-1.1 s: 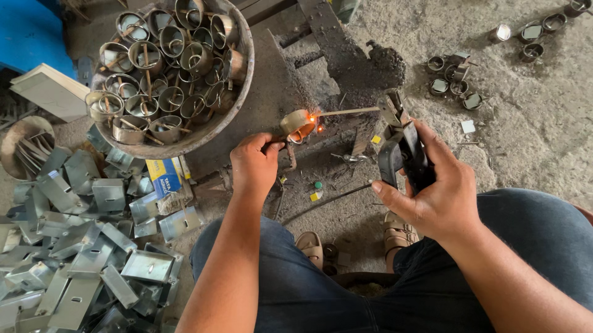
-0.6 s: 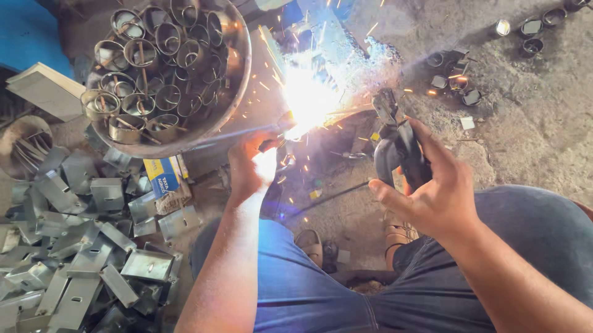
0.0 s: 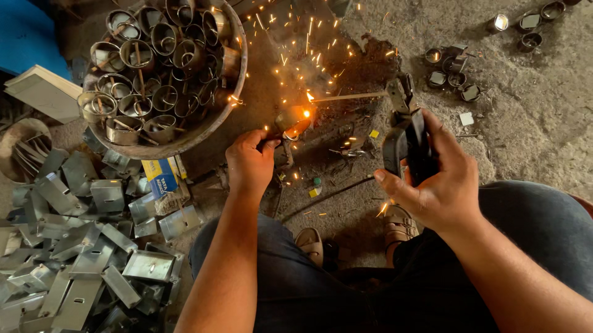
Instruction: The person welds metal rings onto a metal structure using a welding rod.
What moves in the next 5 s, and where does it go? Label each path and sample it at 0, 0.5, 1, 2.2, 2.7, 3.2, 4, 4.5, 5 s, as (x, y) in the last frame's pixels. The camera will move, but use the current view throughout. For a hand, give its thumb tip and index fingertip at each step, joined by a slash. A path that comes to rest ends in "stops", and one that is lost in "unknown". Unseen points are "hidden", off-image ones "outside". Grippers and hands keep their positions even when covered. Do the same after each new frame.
black electrode holder with welding rod: (410, 137) (402, 141) (403, 142) (479, 132) (484, 133) (489, 134) (390, 136) (408, 144) (414, 139)
metal ring with pin: (296, 120) (297, 120) (297, 121) (341, 134) (433, 23) (409, 72) stops
metal ring with pin: hidden hidden hidden hidden hidden hidden (340, 144) (352, 152) (302, 131)
left hand: (274, 139)/(270, 135) (277, 139)/(274, 131) (278, 140)/(271, 137) (298, 145)/(299, 146) (236, 49)/(239, 44) (145, 101)/(145, 100) (329, 180)/(338, 178) (337, 199)/(347, 196) (297, 161)/(303, 163)
right hand: (379, 177)/(417, 113) (375, 182)/(411, 117) (377, 182)/(410, 118) (494, 111)/(484, 116) unknown

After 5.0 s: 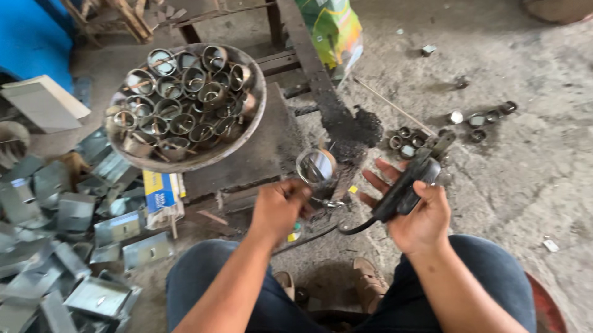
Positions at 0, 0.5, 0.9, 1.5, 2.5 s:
black electrode holder with welding rod: (412, 183) (383, 182) (369, 190) (368, 189) (377, 184)
metal ring with pin: (316, 166) (289, 154) stops
left hand: (307, 191)/(311, 193) (268, 165)/(268, 156) stops
right hand: (418, 187)/(401, 165) (359, 206)/(395, 163) (346, 215)/(378, 165) (348, 217)/(376, 167) (352, 207)/(386, 163)

